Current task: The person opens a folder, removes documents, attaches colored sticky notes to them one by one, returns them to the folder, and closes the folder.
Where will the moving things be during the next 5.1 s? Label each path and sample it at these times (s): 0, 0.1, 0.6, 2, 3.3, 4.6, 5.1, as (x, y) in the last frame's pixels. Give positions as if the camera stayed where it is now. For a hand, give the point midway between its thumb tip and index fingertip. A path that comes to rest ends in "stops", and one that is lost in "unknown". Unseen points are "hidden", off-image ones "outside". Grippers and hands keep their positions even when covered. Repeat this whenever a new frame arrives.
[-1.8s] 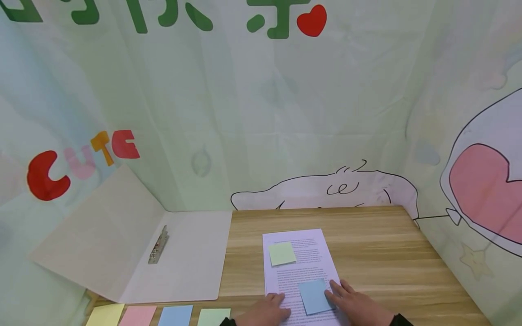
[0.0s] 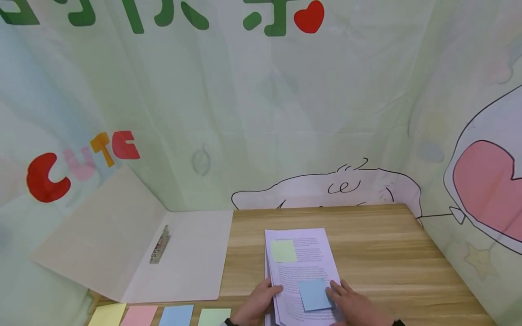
stack of printed papers with sticky notes: (303, 275) (303, 275) (306, 274) (301, 272) (304, 270) (311, 266) (311, 266)
left hand: (273, 280) (276, 282) (269, 273) (266, 278) (263, 277) (119, 287) unknown
right hand: (315, 306) (315, 304) (315, 303) (328, 288) (321, 280) (331, 270) (331, 271)

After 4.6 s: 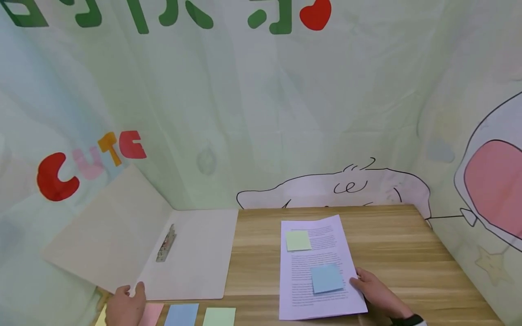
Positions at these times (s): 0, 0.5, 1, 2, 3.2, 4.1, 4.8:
stack of printed papers with sticky notes: (316, 266) (316, 266) (317, 267) (317, 262) (317, 256) (312, 252) (315, 251)
beige folder with metal clip: (158, 247) (158, 247) (158, 247) (182, 246) (208, 246) (237, 245) (255, 250)
right hand: (336, 271) (336, 272) (336, 273) (339, 268) (338, 261) (332, 258) (334, 257)

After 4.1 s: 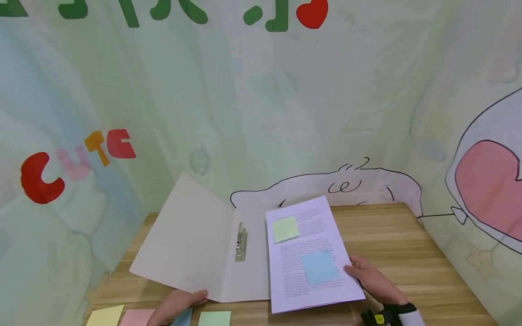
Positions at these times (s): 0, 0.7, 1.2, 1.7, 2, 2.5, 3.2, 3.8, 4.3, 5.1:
beige folder with metal clip: (232, 247) (252, 251) (257, 251) (262, 252) stops
left hand: (198, 291) (218, 291) (226, 293) (228, 294) (229, 294) (232, 292) (231, 293) (235, 300) (248, 322) (278, 260)
right hand: (328, 258) (330, 257) (328, 258) (326, 258) (326, 258) (325, 259) (325, 264) (326, 266) (326, 266) (318, 268)

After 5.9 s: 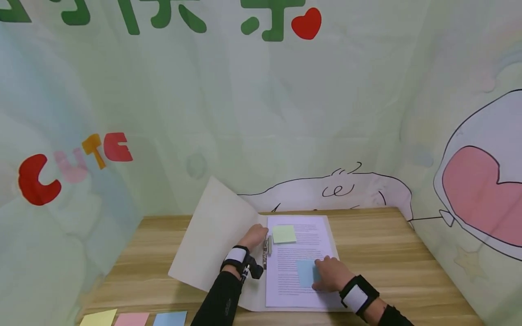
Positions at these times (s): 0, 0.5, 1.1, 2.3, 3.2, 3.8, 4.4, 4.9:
left hand: (255, 229) (256, 228) (257, 231) (253, 256) (254, 263) (253, 266) (254, 264) (259, 276)

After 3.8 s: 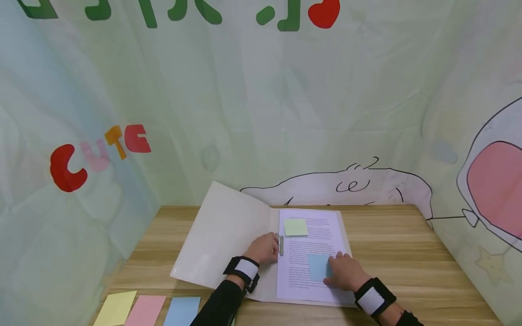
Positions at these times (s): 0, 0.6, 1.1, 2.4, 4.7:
beige folder with metal clip: (272, 250) (272, 250) (272, 250) (271, 248) (315, 247)
left hand: (265, 258) (265, 256) (270, 268) (232, 277) (281, 254)
right hand: (318, 272) (318, 271) (317, 270) (323, 269) (342, 256)

